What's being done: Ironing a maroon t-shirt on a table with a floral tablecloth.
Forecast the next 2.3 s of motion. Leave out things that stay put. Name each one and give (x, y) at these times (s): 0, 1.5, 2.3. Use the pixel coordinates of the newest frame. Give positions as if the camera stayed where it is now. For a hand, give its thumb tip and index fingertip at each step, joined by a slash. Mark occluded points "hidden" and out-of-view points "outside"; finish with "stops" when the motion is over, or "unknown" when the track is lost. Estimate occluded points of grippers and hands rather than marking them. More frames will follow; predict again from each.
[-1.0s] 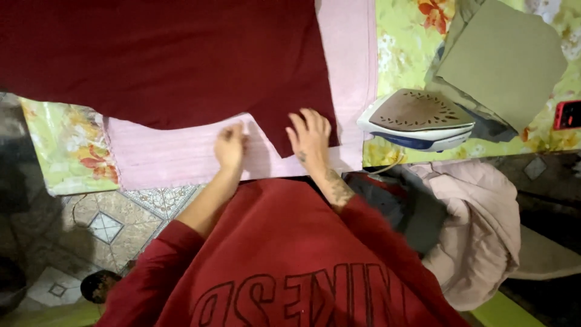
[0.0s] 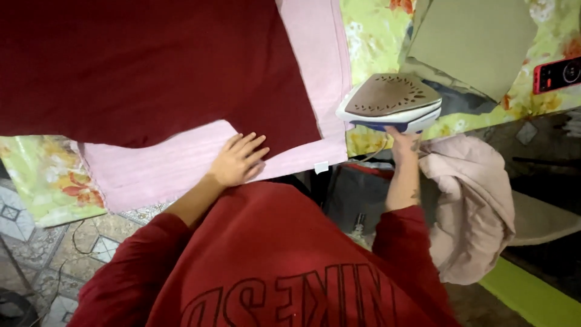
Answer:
white and blue clothes iron: (391, 104) (282, 115) (308, 107)
left hand: (264, 163)/(268, 149) (208, 106)/(207, 97) (264, 6)/outside
right hand: (379, 124)/(400, 114) (289, 124)/(301, 101) (306, 120)/(321, 111)

